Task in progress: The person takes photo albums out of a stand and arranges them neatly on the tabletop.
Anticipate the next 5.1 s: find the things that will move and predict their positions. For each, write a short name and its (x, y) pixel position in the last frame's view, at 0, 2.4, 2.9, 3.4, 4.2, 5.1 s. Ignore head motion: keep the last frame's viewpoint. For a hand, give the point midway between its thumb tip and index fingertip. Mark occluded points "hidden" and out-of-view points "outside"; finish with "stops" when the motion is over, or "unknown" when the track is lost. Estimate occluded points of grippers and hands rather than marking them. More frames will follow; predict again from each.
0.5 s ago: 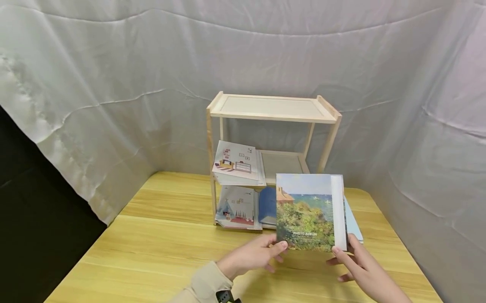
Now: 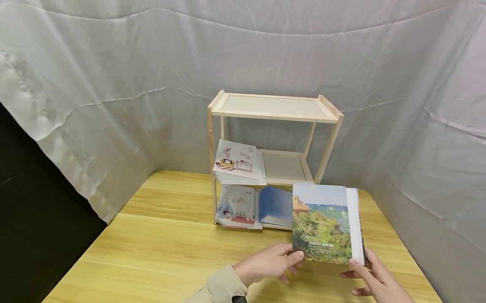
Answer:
photo album with coastal painting cover: (327, 224) (356, 268) (356, 264) stops
left hand: (303, 260) (343, 294) (349, 293) (347, 291) (345, 291) (337, 281)

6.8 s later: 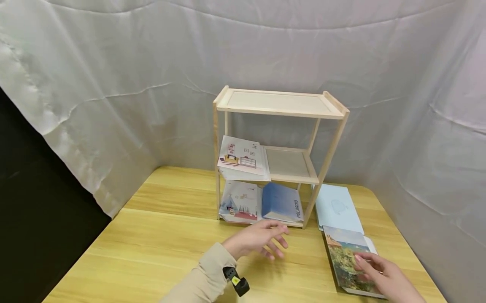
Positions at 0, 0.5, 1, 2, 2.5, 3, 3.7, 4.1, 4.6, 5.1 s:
left hand: (290, 230) (269, 219) (252, 212) (228, 195) (222, 187) (219, 182) (219, 176) stops
right hand: (356, 255) (342, 246) (329, 236) (310, 217) (299, 205) (291, 194) (277, 183) (273, 179) (272, 180) (271, 183)

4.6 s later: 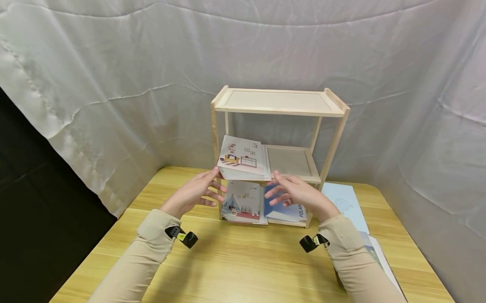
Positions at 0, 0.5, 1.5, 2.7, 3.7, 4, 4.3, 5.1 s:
white album with living room illustration: (244, 157) (244, 160) (245, 163) (246, 167) (250, 173) (253, 176) (257, 178) (262, 187)
left hand: (223, 175) (222, 176) (223, 177) (226, 185) (234, 201) (236, 204) (240, 202) (245, 214)
right hand: (272, 179) (271, 182) (268, 181) (266, 193) (272, 200) (275, 204) (279, 207) (285, 218)

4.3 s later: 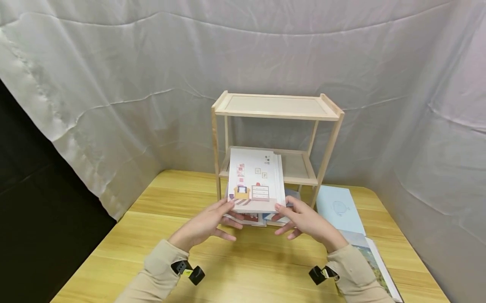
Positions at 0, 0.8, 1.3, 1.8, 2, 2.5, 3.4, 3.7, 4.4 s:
white album with living room illustration: (256, 180) (261, 188) (268, 198) (277, 208) (280, 211) (286, 224) (288, 240) (290, 246) (294, 253)
left hand: (240, 203) (244, 215) (252, 221) (261, 234) (264, 237) (270, 252) (273, 269) (274, 275) (277, 277)
right hand: (277, 208) (284, 218) (289, 225) (299, 235) (302, 237) (308, 248) (312, 266) (313, 271) (317, 282)

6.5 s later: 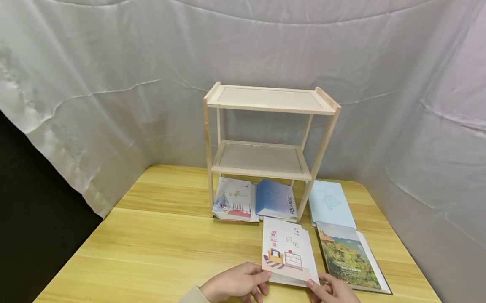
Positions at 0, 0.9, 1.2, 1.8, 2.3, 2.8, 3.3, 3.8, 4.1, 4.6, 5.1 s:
left hand: (271, 283) (270, 284) (268, 282) (266, 273) (260, 261) (255, 249) (254, 237) (253, 222) (256, 216) (259, 208) (260, 205)
right hand: (309, 285) (311, 284) (311, 284) (311, 284) (312, 277) (312, 270) (309, 258) (305, 242) (303, 229) (299, 219) (294, 214)

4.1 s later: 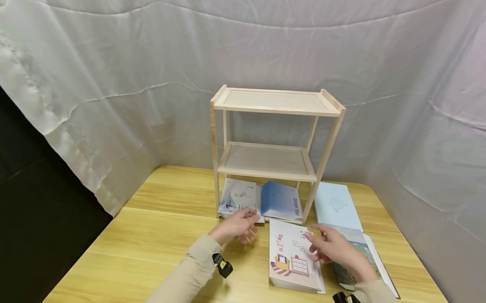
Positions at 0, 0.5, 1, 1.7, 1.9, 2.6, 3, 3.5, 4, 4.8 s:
left hand: (261, 216) (264, 208) (266, 205) (265, 206) (267, 207) (269, 208) (270, 209) (269, 207) (266, 201) (265, 200)
right hand: (308, 230) (305, 220) (299, 215) (291, 220) (291, 220) (292, 219) (290, 218) (290, 217) (286, 218) (284, 221)

